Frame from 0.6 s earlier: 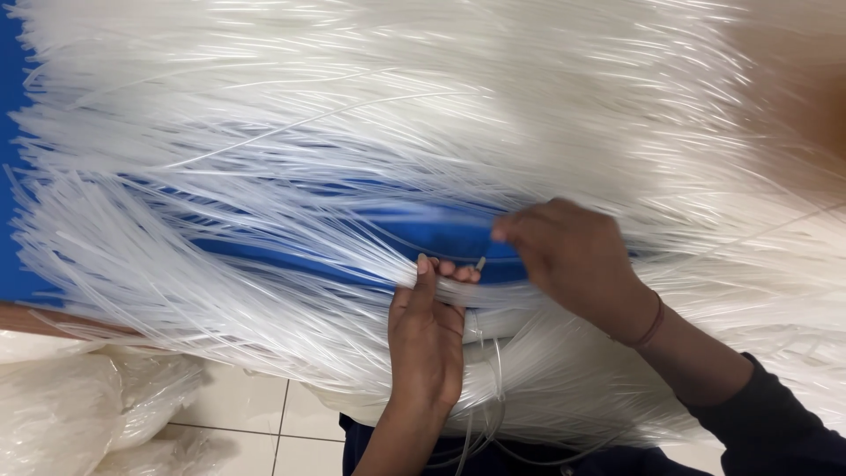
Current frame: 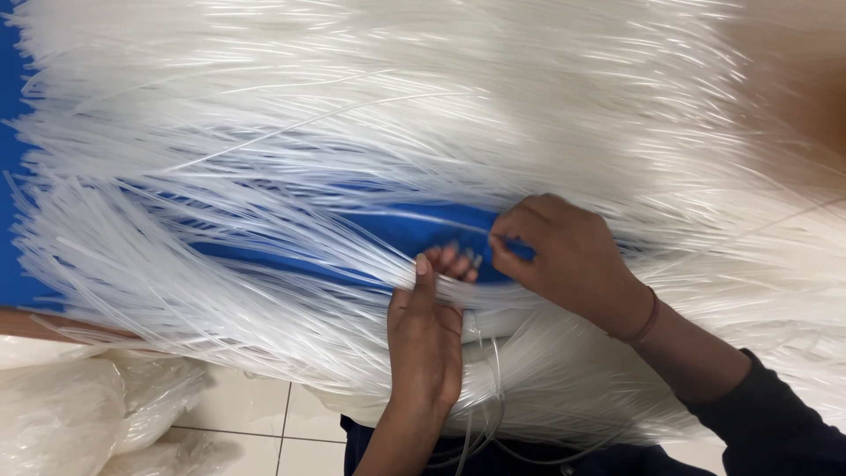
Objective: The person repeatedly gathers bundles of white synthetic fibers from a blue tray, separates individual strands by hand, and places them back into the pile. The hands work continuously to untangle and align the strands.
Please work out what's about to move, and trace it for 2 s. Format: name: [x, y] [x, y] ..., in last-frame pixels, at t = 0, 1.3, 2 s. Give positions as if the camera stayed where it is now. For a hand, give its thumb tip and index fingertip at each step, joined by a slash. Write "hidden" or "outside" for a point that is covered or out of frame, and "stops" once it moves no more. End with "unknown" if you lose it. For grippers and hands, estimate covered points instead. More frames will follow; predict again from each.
right hand: [490, 264]/[495, 257] [485, 262]/[488, 238] [489, 252]/[497, 244]

